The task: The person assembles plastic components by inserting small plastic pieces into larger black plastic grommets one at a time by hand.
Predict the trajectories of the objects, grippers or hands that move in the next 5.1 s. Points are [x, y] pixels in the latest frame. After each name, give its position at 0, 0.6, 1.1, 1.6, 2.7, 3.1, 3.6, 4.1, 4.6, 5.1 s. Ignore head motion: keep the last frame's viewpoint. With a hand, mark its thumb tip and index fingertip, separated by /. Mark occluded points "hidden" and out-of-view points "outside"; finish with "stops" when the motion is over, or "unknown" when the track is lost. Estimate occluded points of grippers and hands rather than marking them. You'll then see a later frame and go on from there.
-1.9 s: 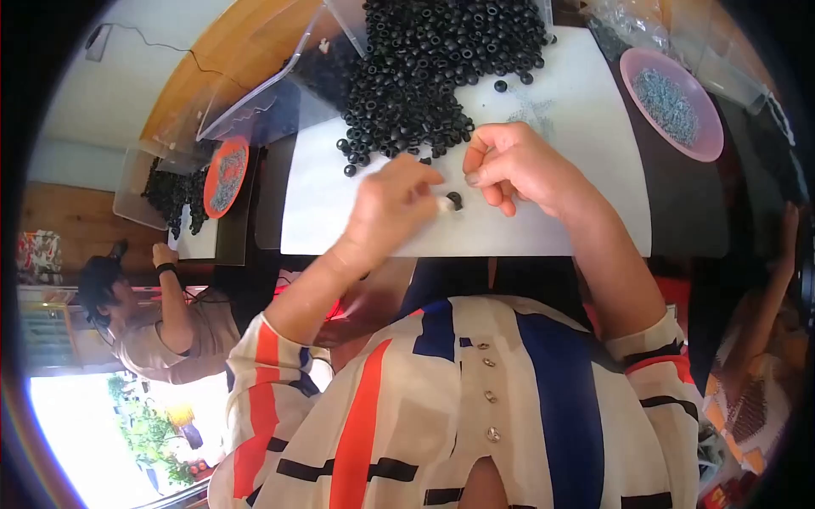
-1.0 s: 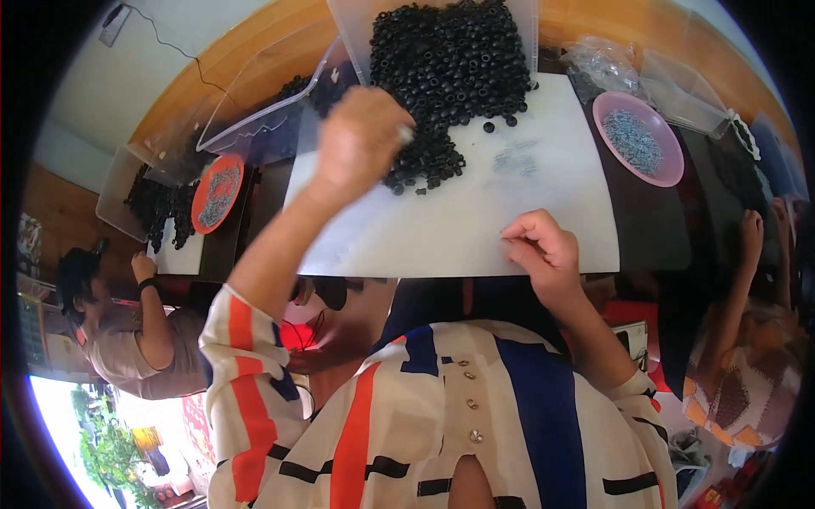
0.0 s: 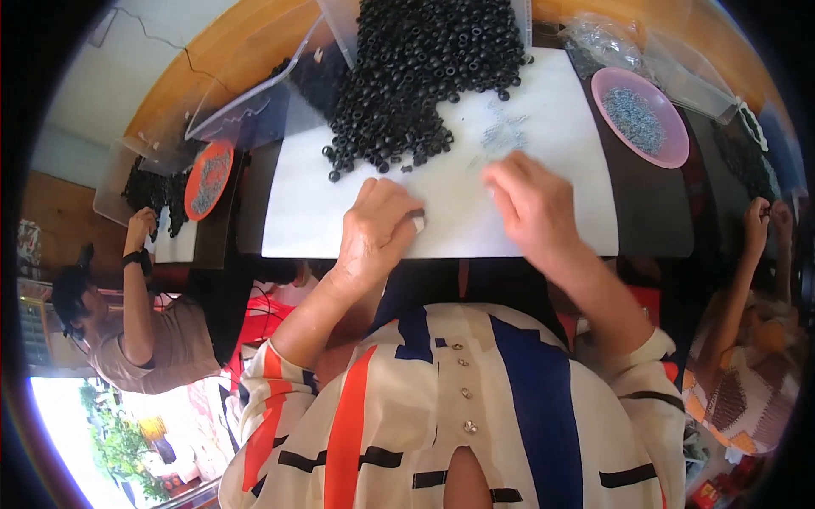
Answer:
black plastic grommet: [418, 214] [415, 214] [417, 211] [416, 216] [396, 196] [379, 188] [382, 193] [393, 193] stops
small metal spring: hidden hidden [421, 207] [406, 219] hidden hidden hidden hidden hidden hidden
left hand: [408, 229]/[421, 211] [403, 223]/[415, 207] [405, 222]/[413, 206] [404, 221]/[405, 205] [396, 205]/[402, 195] [377, 194]/[382, 183] [382, 200]/[386, 190] [391, 205]/[394, 191] [387, 202]/[390, 189] [384, 213]/[391, 191]
right hand: [501, 186]/[494, 179] [475, 168]/[475, 165] [435, 207]/[424, 205] [424, 217]/[396, 207] [418, 286]/[407, 256] outside outside [441, 169]/[429, 163] [462, 203]/[462, 200] [458, 202]/[456, 200]

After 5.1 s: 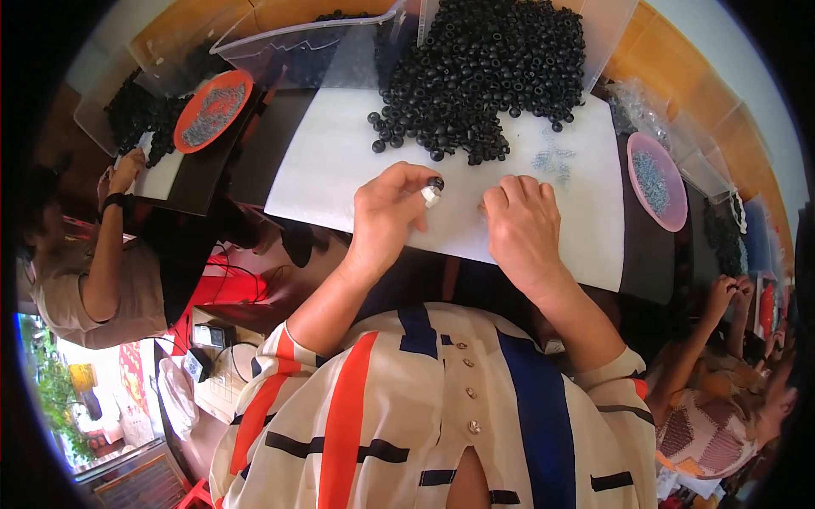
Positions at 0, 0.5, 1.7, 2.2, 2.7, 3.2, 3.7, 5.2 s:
black plastic grommet: [436, 183] [454, 186] [462, 177] [468, 182] [470, 188] [472, 185] [471, 191] [477, 196]
small black plastic insert: hidden hidden [464, 167] [471, 172] [473, 179] [473, 177] [474, 185] [486, 192]
left hand: [420, 201]/[432, 181] [447, 192]/[452, 180] [455, 177]/[462, 168] [464, 185]/[469, 175] [466, 187]/[472, 178] [467, 184]/[471, 177] [469, 193]/[471, 184] [472, 201]/[472, 192]
right hand: [495, 211]/[495, 209] [489, 208]/[490, 206] [473, 164]/[469, 161] [479, 168]/[475, 170] [478, 175]/[478, 176] [479, 167]/[478, 168] [483, 174]/[483, 174] [498, 193]/[497, 190]

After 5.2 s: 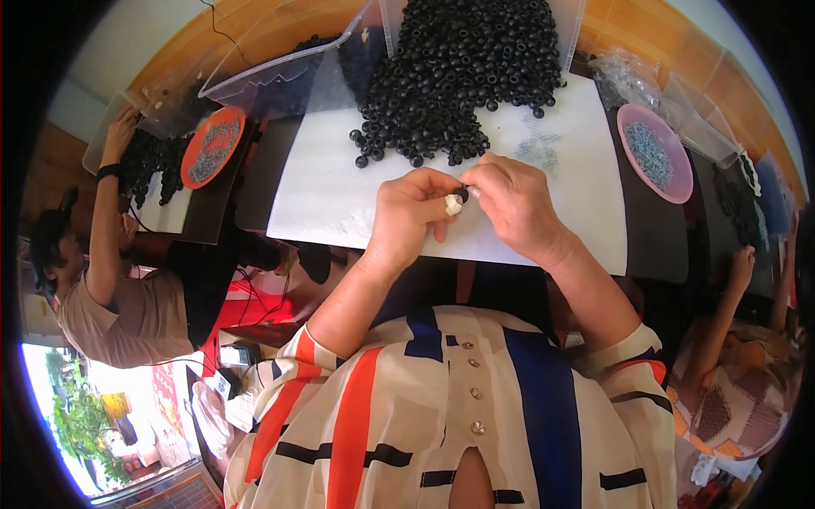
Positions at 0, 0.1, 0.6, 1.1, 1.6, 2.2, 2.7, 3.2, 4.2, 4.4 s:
black plastic grommet: [461, 195] [460, 193] [459, 193] [466, 201] [471, 210] [468, 209] [464, 207] [472, 205] [461, 209] [457, 208]
left hand: [458, 200]/[457, 191] [455, 198]/[456, 190] [455, 196]/[459, 189] [456, 201]/[465, 196] [464, 211]/[469, 211] [462, 208]/[469, 209] [458, 206]/[465, 205] [465, 203]/[471, 206] [440, 212]/[449, 203] [436, 210]/[449, 200]
right hand: [480, 188]/[476, 185] [479, 188]/[472, 183] [475, 196]/[467, 183] [467, 207]/[471, 190] [467, 216]/[477, 204] [468, 216]/[468, 188] [464, 212]/[468, 199] [468, 208]/[477, 202] [467, 225]/[473, 213] [463, 217]/[471, 205]

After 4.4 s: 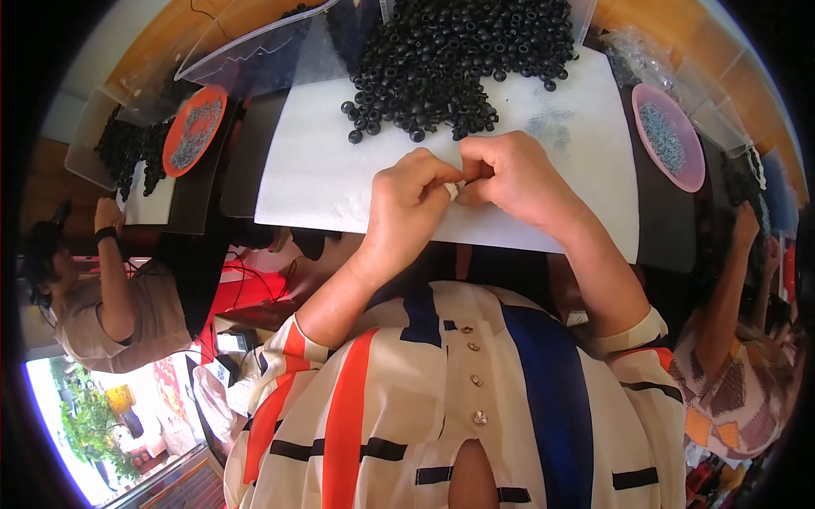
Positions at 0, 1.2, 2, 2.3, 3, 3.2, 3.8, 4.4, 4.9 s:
black plastic grommet: [461, 187] [474, 187] [474, 192] [475, 188] [469, 190] [470, 189] [470, 185] [471, 186] [472, 173]
left hand: [438, 189]/[452, 179] [453, 189]/[463, 180] [454, 192]/[467, 184] [470, 191]/[471, 181] [464, 195]/[459, 184] [467, 191]/[462, 187] [465, 188]/[458, 182] [454, 184]/[456, 180] [467, 181]/[476, 160]
right hand: [468, 197]/[476, 185] [495, 187]/[493, 186] [493, 183]/[488, 187] [491, 180]/[488, 182] [476, 173]/[470, 182] [478, 177]/[472, 191] [483, 182]/[480, 178] [487, 179]/[480, 180] [525, 182]/[524, 174]

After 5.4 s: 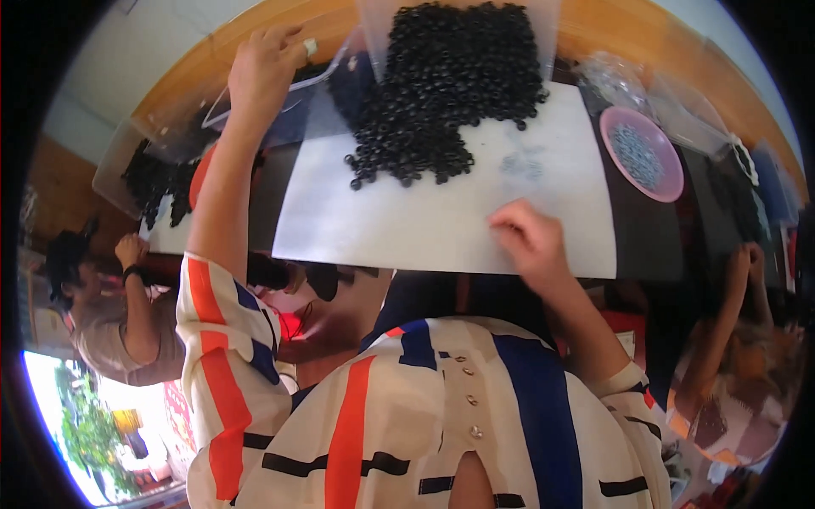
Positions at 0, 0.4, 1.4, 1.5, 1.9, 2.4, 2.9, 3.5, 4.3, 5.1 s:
left hand: [315, 48]/[310, 37] [505, 224]/[514, 224] [388, 222]/[398, 203] [387, 228]/[399, 210] [388, 239]/[400, 219] [389, 233]/[402, 218] [395, 185]/[409, 174] [380, 220]/[396, 215] [415, 219]/[433, 201] [448, 225]/[450, 214]
right hand: [498, 233]/[498, 228] [457, 313]/[469, 305] [512, 207]/[509, 203] [522, 181]/[520, 181] [520, 192]/[518, 188] [522, 192]/[523, 190] [508, 224]/[507, 220] stops

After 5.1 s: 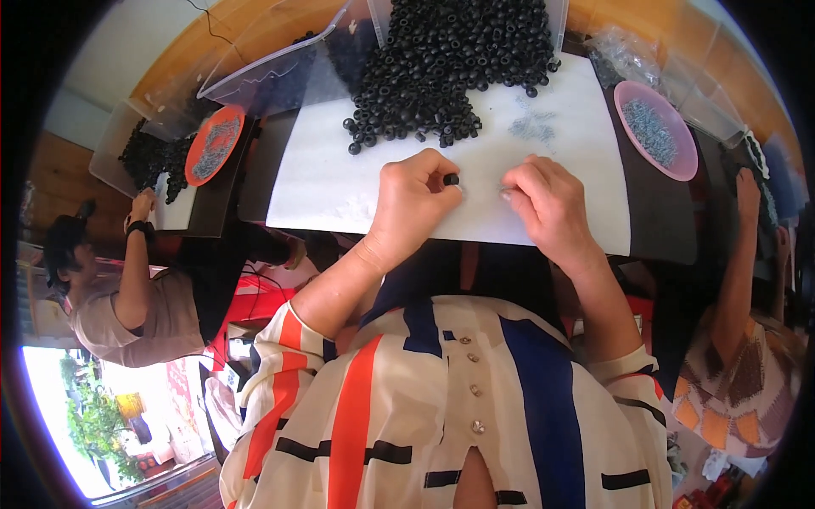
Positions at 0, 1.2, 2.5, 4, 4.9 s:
black plastic grommet: [451, 179] [469, 191] [437, 176] [468, 166] [464, 167]
small black plastic insert: hidden hidden [432, 138] [485, 151] [463, 157]
left hand: [452, 190]/[454, 178] [459, 196]/[466, 186] [425, 183]/[432, 177] [460, 170]/[466, 164] [456, 171]/[462, 165]
right hand: [515, 187]/[519, 184] [479, 197]/[476, 181] [445, 131]/[441, 132] [497, 152]/[493, 144] [470, 159]/[474, 153]

